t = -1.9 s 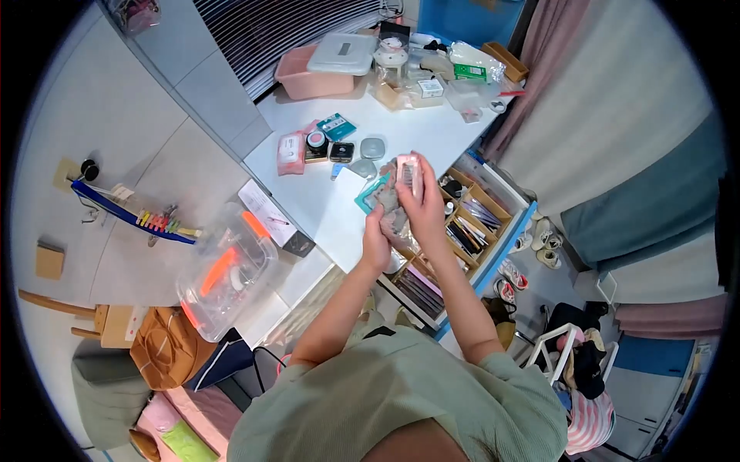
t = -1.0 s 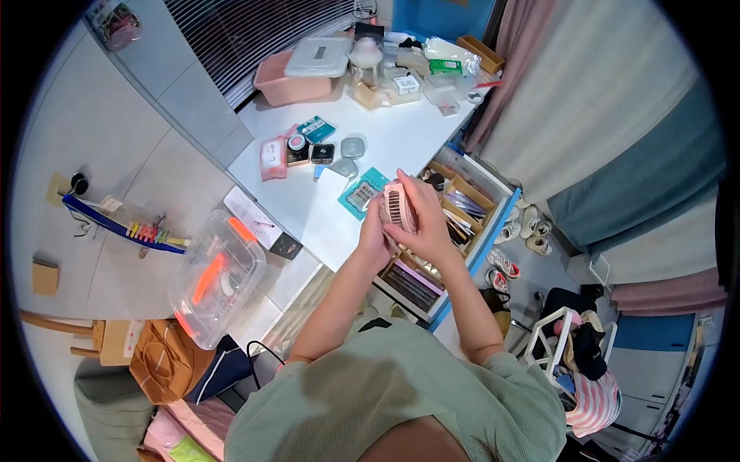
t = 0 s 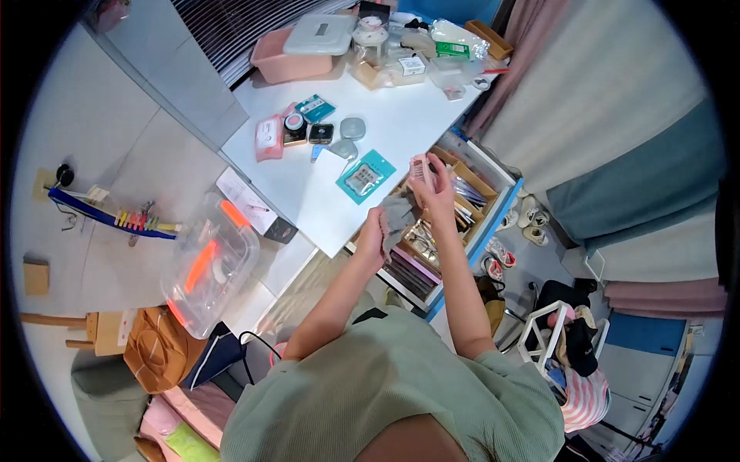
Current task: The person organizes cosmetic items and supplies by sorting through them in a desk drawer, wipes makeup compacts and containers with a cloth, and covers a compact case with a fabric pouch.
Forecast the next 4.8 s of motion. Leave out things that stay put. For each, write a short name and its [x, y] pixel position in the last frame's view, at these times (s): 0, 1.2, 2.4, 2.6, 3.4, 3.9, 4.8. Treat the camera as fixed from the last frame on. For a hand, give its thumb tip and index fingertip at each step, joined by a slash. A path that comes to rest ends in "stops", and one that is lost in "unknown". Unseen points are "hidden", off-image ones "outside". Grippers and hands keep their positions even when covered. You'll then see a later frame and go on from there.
small pink eyelash case: [422, 173] [387, 233] hidden hidden hidden hidden hidden
gray cleaning cloth: [395, 217] [379, 252] [313, 201] [289, 189] [278, 187] [267, 151] [369, 194]
pink wet wipes pack: [268, 136] [268, 136] [268, 136] [268, 136] [267, 141] [292, 140] [382, 217]
left hand: [379, 204]/[400, 203] [380, 246]/[380, 246] [298, 200]/[312, 193] [278, 186]/[281, 182] [272, 184]/[271, 184] [300, 158]/[284, 142] [366, 166]/[367, 165]
right hand: [412, 179]/[426, 158] [385, 239]/[396, 246] [327, 188]/[324, 183] [303, 172]/[301, 167] [278, 148]/[280, 147] [319, 169]/[318, 168] [409, 245]/[408, 242]

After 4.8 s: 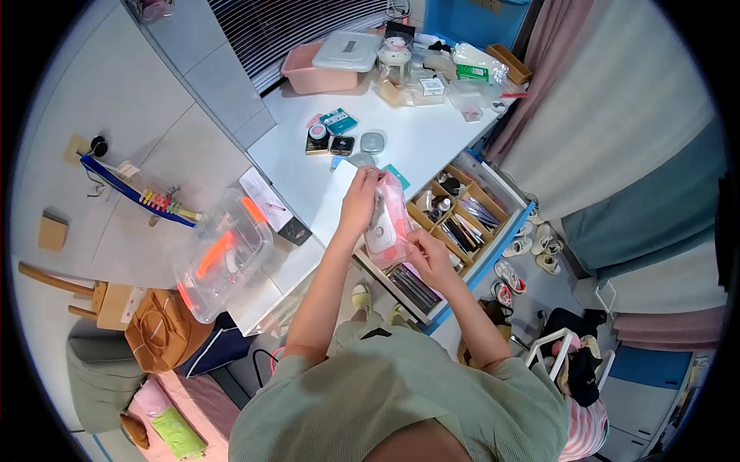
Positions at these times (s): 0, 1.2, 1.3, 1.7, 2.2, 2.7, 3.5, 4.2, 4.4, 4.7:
gray cleaning cloth: [377, 199] [398, 223] [399, 227] [396, 251] [398, 289] [392, 279] [383, 273] [393, 267] stops
pink wet wipes pack: [386, 219] [413, 218] [412, 219] [405, 243] [394, 260] [387, 246] [376, 246] stops
left hand: [376, 172]/[378, 172] [378, 215]/[410, 215] [385, 219]/[407, 217] [394, 245]/[403, 242] [389, 263]/[401, 266] [380, 259]/[390, 261] [375, 256]/[379, 258] [386, 248]/[384, 246] [383, 249]/[389, 249] [379, 245]/[385, 244]
right hand: [409, 247]/[409, 245] [441, 242]/[437, 243] [440, 242]/[437, 244] [427, 254]/[426, 257] [412, 263]/[411, 262] [405, 246]/[406, 246] [381, 237]/[378, 233] [381, 236]/[380, 233] [385, 238]/[383, 229] [383, 247]/[377, 241]

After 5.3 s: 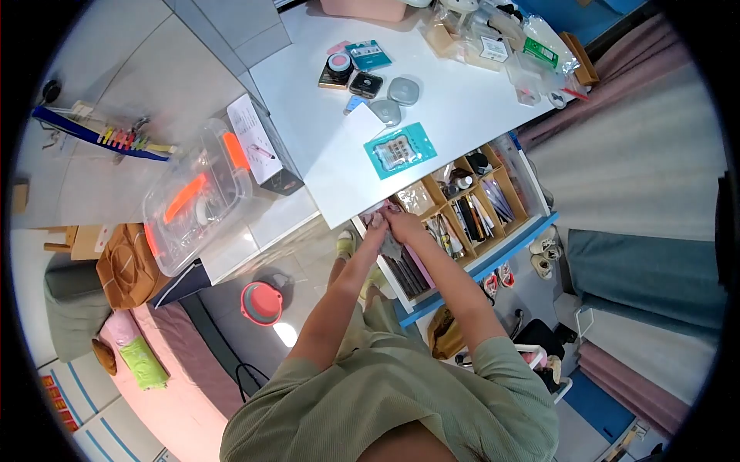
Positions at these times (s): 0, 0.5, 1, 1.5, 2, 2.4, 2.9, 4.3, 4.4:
gray cleaning cloth: [390, 245] [389, 250] [386, 248] [383, 233] [387, 236] [384, 238] [370, 224] [378, 176] [389, 181]
left hand: [386, 218]/[384, 216] [389, 225]/[376, 212] [382, 226]/[374, 215] [387, 234]/[373, 219] [393, 250]/[387, 239] [388, 248]/[380, 232] [376, 230]/[367, 224] [377, 157]/[380, 154] [381, 162]/[379, 152]
right hand: [393, 224]/[382, 212] [392, 224]/[386, 215] [392, 226]/[389, 222] [394, 232]/[391, 225] [399, 238]/[396, 235] [390, 232]/[383, 220] [385, 222]/[385, 219] [389, 167]/[386, 166] [407, 167]/[402, 164]

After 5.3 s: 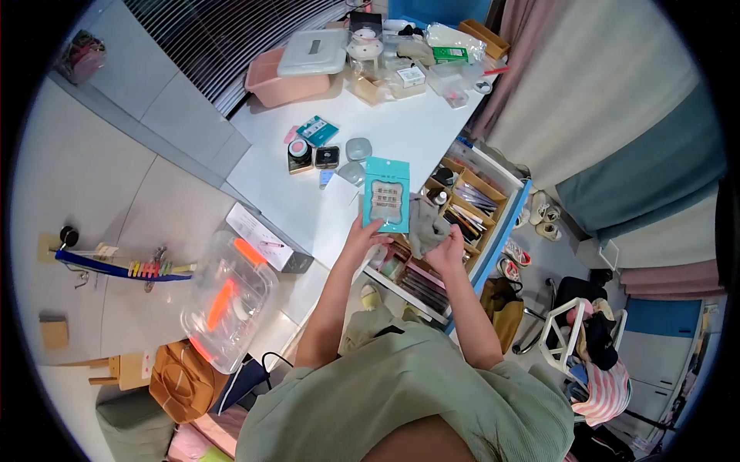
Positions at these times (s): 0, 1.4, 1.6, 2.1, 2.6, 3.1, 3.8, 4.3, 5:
gray cleaning cloth: [425, 226] [461, 275] [478, 267] [479, 247] [458, 247] [407, 290] [438, 269] [466, 234] [463, 280]
teal flat packet: [386, 195] [463, 227] [460, 245] [438, 243] [402, 241] [415, 302] [405, 288] [416, 262] [427, 292]
left hand: [381, 219]/[381, 209] [443, 262]/[444, 253] [445, 276]/[445, 260] [425, 277]/[428, 271] [391, 282]/[387, 304] [391, 312]/[368, 328] [381, 304]/[358, 319] [391, 284]/[398, 279] [402, 297]/[398, 311]
right hand: [444, 223]/[427, 212] [460, 259]/[461, 231] [476, 244]/[473, 233] [490, 230]/[481, 211] [460, 232]/[463, 216] [397, 304]/[380, 274] [419, 296]/[415, 271] [499, 224]/[476, 214] [482, 286]/[446, 264]

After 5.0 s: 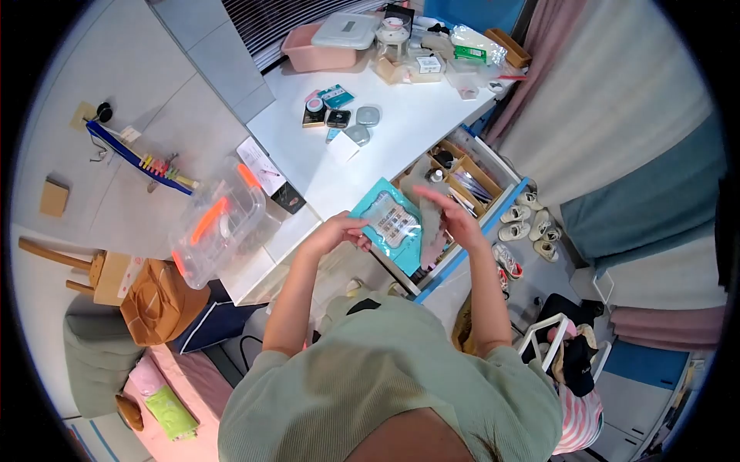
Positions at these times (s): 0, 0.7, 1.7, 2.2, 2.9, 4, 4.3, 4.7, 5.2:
gray cleaning cloth: [425, 208] [445, 214] [399, 235] [383, 214] [407, 230] [407, 205] [404, 211] [399, 208] [433, 256]
teal flat packet: [393, 225] [415, 226] [399, 195] [382, 179] [411, 210] [404, 180] [409, 187] [410, 182] [411, 180]
left hand: [367, 219]/[361, 234] [387, 228]/[390, 238] [387, 213]/[391, 226] [370, 196]/[375, 209] [410, 240]/[408, 224] [407, 189]/[414, 199] [406, 194]/[408, 196] [402, 195]/[402, 200] [439, 257]/[439, 257]
right hand: [442, 216]/[412, 192] [452, 206]/[445, 193] [407, 218]/[414, 211] [395, 197]/[396, 200] [422, 213]/[422, 221] [408, 176]/[413, 177] [421, 195]/[423, 189] [413, 193]/[418, 183] [417, 185]/[421, 186]

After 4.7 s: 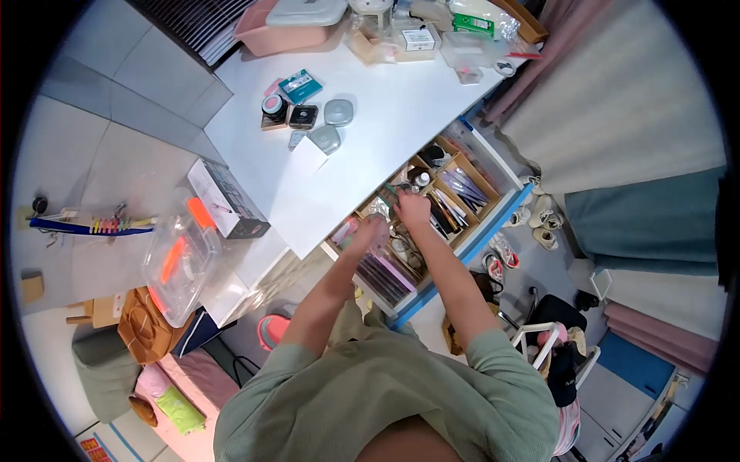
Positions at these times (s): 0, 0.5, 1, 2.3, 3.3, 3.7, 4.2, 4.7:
gray cleaning cloth: [377, 230] [415, 284] [416, 303] [290, 210] [335, 217] [363, 242] [379, 229] [374, 235]
white paper card: [308, 155] [308, 155] [308, 155] [308, 155] [367, 191] [388, 215] [388, 212] hidden
left hand: [380, 216]/[381, 217] [422, 288]/[423, 284] [438, 304]/[438, 301] [292, 185]/[295, 180] [344, 194]/[344, 197] [375, 218]/[375, 225] [386, 214]/[387, 205] [379, 219]/[384, 216]
right hand: [395, 207]/[402, 195] [399, 199]/[404, 200] [401, 204]/[407, 205] [326, 172]/[321, 164] [379, 200]/[375, 203] [398, 233]/[394, 238] [411, 216]/[401, 214] [401, 219]/[393, 214]

